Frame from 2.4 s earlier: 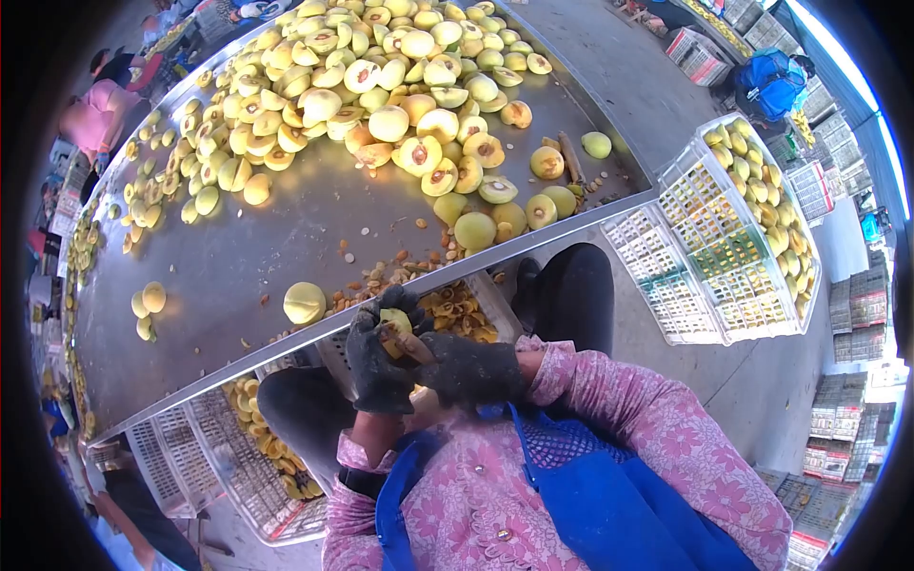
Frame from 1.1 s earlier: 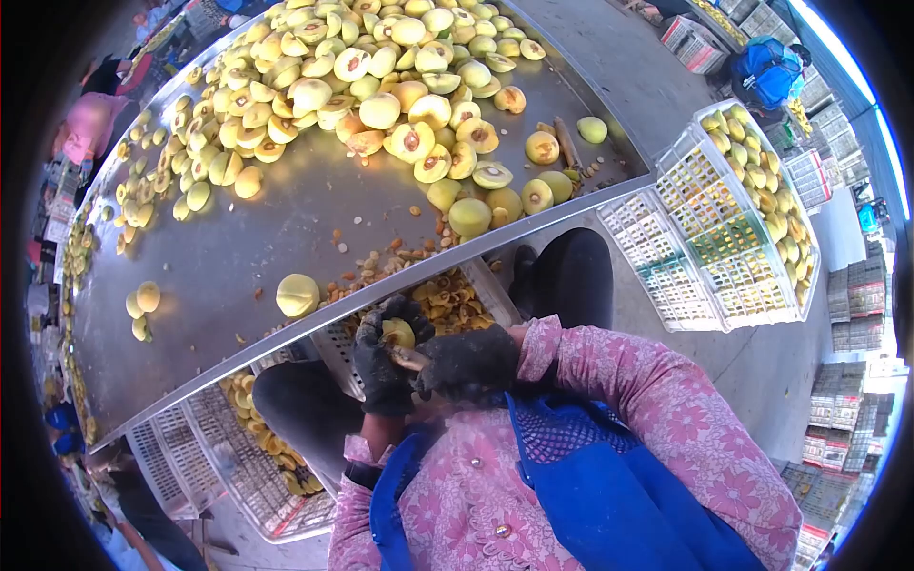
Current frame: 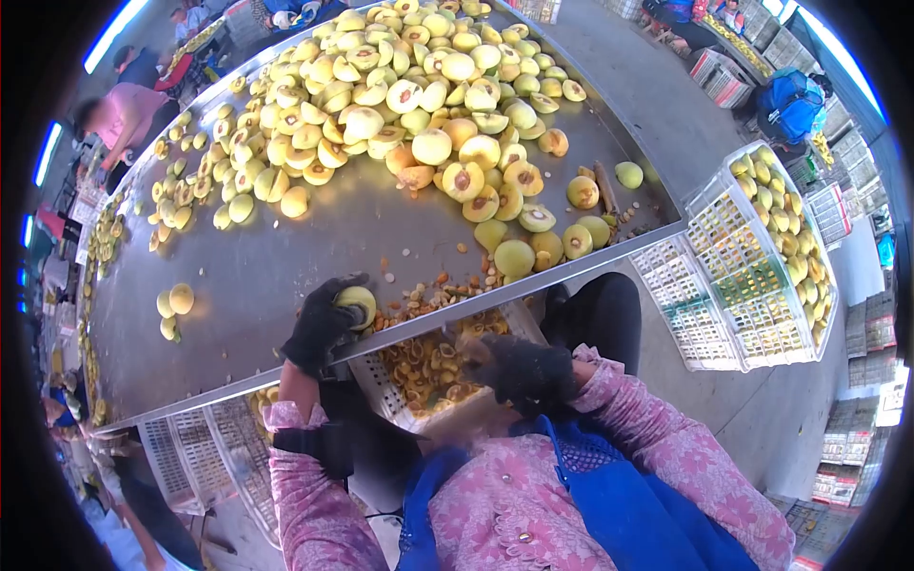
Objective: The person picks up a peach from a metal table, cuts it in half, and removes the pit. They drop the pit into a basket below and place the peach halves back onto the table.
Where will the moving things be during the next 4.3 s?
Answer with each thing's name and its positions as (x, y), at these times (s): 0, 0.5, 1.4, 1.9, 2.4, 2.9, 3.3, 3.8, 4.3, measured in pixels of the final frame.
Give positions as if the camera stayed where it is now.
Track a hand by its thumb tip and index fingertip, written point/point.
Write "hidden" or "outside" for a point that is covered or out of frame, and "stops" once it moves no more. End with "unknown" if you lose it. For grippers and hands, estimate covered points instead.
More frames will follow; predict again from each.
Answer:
wooden-handled pitting knife: (473, 348) (470, 272) (500, 226) (547, 270) (547, 270) (547, 270) hidden hidden hidden
large yellow peach: (356, 307) (446, 298) (439, 292) (477, 281) (478, 295) (473, 284) (469, 276) (490, 274) (477, 249)
left hand: (356, 312)/(360, 278) (423, 295)/(426, 280) (398, 269)/(447, 279) (432, 265)/(477, 278) (491, 303)/(457, 263) (423, 281)/(430, 264) (492, 308)/(462, 236) (491, 301)/(479, 225) (499, 263)/(465, 217)
right hand: (474, 386)/(462, 368) (442, 320)/(432, 292) (489, 261)/(486, 247) (473, 302)/(465, 254) (480, 308)/(477, 263) (435, 303)/(426, 260) (455, 266)/(441, 232) (475, 250)/(447, 228) (452, 265)/(455, 214)

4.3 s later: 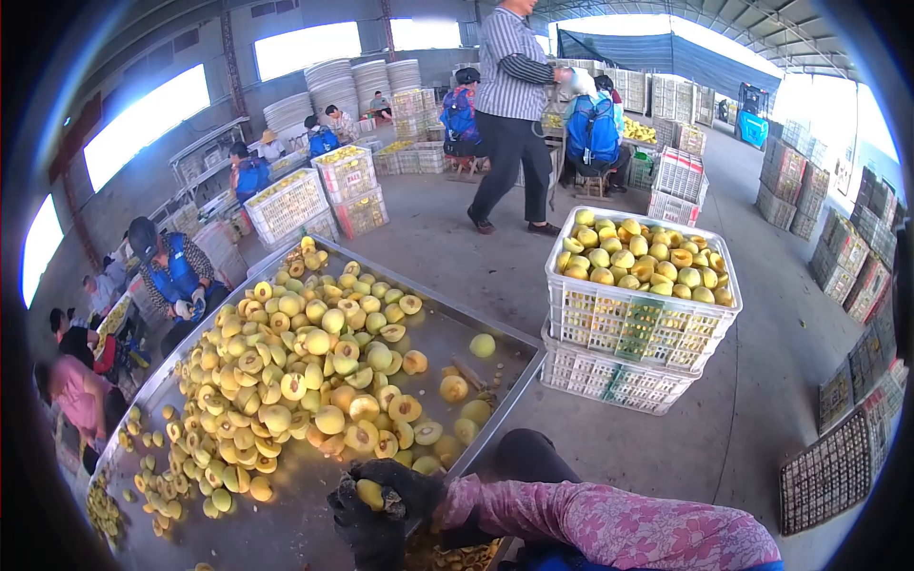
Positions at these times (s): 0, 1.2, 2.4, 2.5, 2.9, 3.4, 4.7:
large yellow peach: (370, 494) (385, 507) (296, 504) (294, 514) (321, 551) outside outside
yellow peach half with pit: hidden hidden (363, 466) (371, 481) (334, 567) stops
left hand: (391, 493)/(355, 477) (391, 511)/(366, 479) (299, 495)/(289, 476) (311, 508)/(290, 492) (298, 544)/(314, 520) outside/(352, 559) outside/(336, 550)
right hand: (372, 503)/(356, 472) (360, 479)/(344, 486) (347, 476)/(333, 454) (351, 481)/(338, 460) (396, 492)/(401, 480) (399, 491)/(394, 479) outside

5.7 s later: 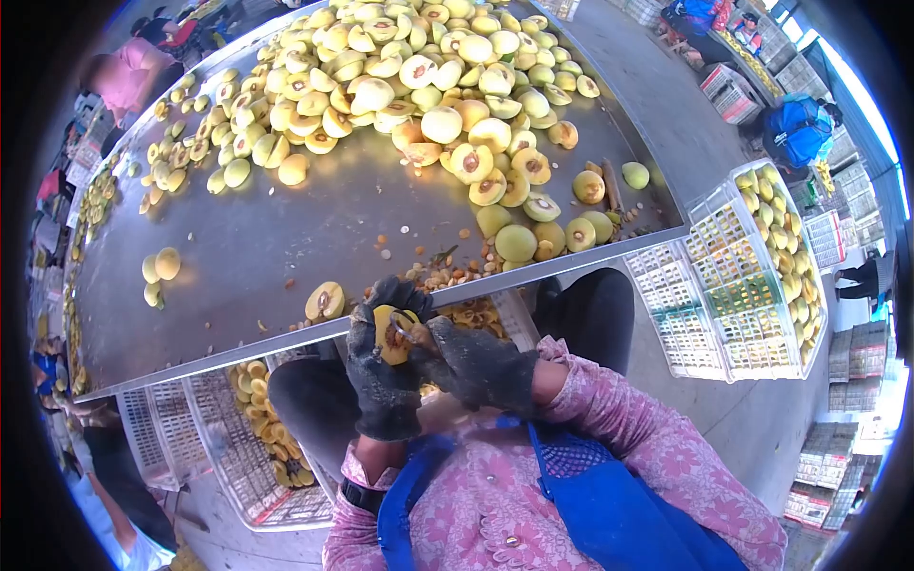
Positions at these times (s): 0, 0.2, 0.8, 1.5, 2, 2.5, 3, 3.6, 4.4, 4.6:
wooden-handled pitting knife: (416, 334) (420, 341) (427, 352) (414, 358) (406, 362) (407, 355) hidden hidden hidden (461, 346)
large yellow peach: (394, 334) (400, 335) (406, 344) (405, 357) (394, 355) (392, 353) (385, 351) (397, 351) (386, 357) (349, 390)
left hand: (363, 312)/(389, 285) (365, 312)/(396, 287) (390, 319)/(415, 303) (399, 339)/(401, 320) (371, 336)/(381, 319) (375, 340)/(386, 329) (357, 338)/(368, 320) (374, 334)/(386, 325) (378, 335)/(389, 323) (322, 372)/(339, 348)
right hand: (424, 363)/(419, 341) (416, 355)/(409, 339) (421, 362)/(423, 355) (426, 378)/(423, 363) (422, 381)/(420, 362) (421, 394)/(423, 382) (407, 369)/(407, 363) (413, 386)/(425, 396) (474, 395)/(446, 379) (467, 377)/(452, 356)

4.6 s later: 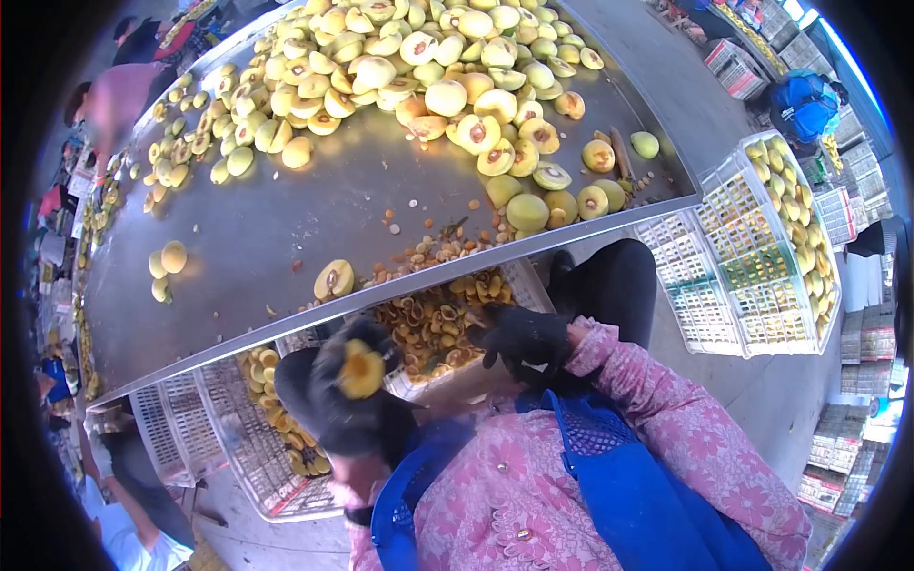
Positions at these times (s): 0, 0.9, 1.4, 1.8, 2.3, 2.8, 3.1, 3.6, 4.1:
wooden-handled pitting knife: (476, 320) (486, 275) (499, 245) (486, 260) (496, 251) (459, 318) (453, 317) (453, 313) (439, 328)
yellow peach half with pit: (333, 280) (365, 253) (451, 275) (451, 289) (415, 293) (421, 305) (426, 310) (437, 308) (423, 325)
left hand: (332, 350)/(349, 324) (362, 246)/(359, 224) (456, 279)/(455, 256) (438, 279)/(444, 249) (393, 276)/(408, 253) (401, 286)/(417, 259) (392, 284)/(421, 261) (399, 286)/(421, 261) (409, 310)/(427, 293)
right hand: (482, 352)/(466, 331) (483, 317)/(469, 304) (473, 278)/(463, 256) (466, 285)/(449, 276) (469, 282)/(458, 278) (458, 358)/(461, 339) (451, 349)/(455, 331) (445, 334)/(418, 319) (443, 364)/(432, 345)

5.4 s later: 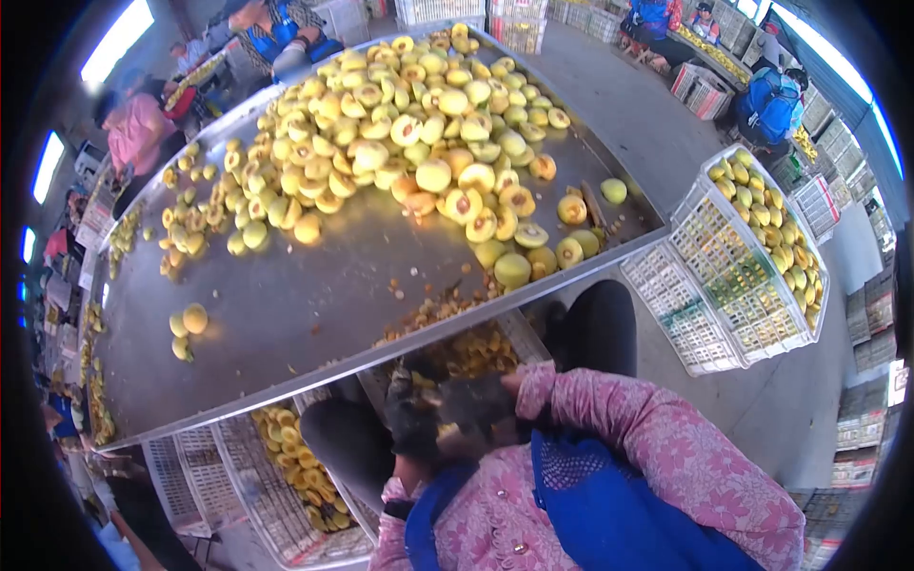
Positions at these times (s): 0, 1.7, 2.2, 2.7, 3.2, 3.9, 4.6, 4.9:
wooden-handled pitting knife: hidden hidden hidden hidden (491, 346) (442, 364) (443, 380) (447, 384)
yellow peach half: hidden hidden hidden hidden (400, 350) (414, 365) (423, 373) (429, 379)
left hand: (408, 378)/(423, 372) (333, 296)/(333, 284) (510, 188)/(503, 182) (441, 216)/(444, 212) (360, 333)/(399, 308) (380, 345)/(414, 322) (395, 349)/(427, 336) (406, 356)/(430, 348)
right hand: (443, 423)/(450, 427) (494, 393)/(481, 388) (521, 365)/(511, 359) (505, 384)/(491, 368) (512, 400)/(482, 373) (455, 407)/(435, 387) (436, 381)/(434, 398) (439, 397)/(444, 408)

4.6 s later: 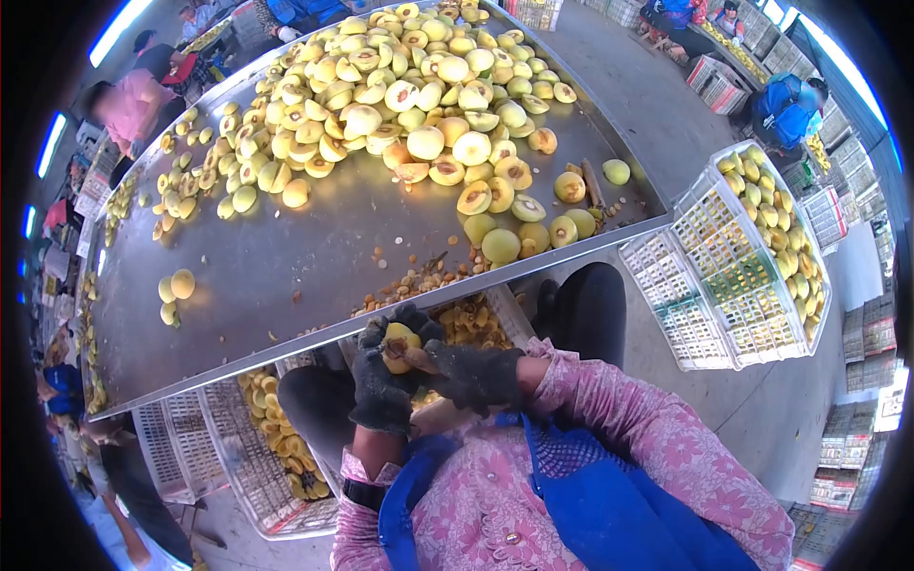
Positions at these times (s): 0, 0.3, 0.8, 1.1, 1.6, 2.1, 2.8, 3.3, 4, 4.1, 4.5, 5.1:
wooden-handled pitting knife: (417, 357) (420, 361) (420, 381) (393, 426) hidden hidden (418, 317) (426, 340) (413, 384) (416, 379) (430, 358) (449, 329)
yellow peach half: (398, 347) (405, 354) (411, 357) (281, 391) hidden hidden hidden hidden hidden hidden hidden hidden
golden peach half: (296, 193) (296, 193) (296, 193) (296, 193) (300, 210) (305, 233) (395, 308) (412, 321) (307, 360) (255, 392) hidden hidden
orange peach half: (411, 171) (411, 171) (411, 171) (411, 171) (411, 171) (411, 171) (411, 171) (411, 171) (411, 171) (411, 171) (411, 171) (395, 206)
left hand: (371, 320)/(405, 309) (383, 328)/(408, 321) (379, 340)/(406, 329) (255, 374)/(266, 353) (290, 198)/(284, 186) (290, 219)/(316, 206) (360, 290)/(393, 265) (390, 300)/(420, 290) (283, 352)/(293, 329) (238, 385)/(246, 360) (301, 221)/(311, 227) (394, 211)/(394, 194)
right hand: (408, 357)/(408, 374) (410, 374)/(418, 385) (453, 417)/(433, 413) (455, 408)/(430, 395) (449, 374)/(448, 382) (452, 396)/(436, 385) (415, 361)/(407, 350) (424, 356)/(406, 337) (450, 405)/(429, 397) (453, 398)/(438, 387) (451, 382)/(442, 375) (454, 356)/(444, 342)

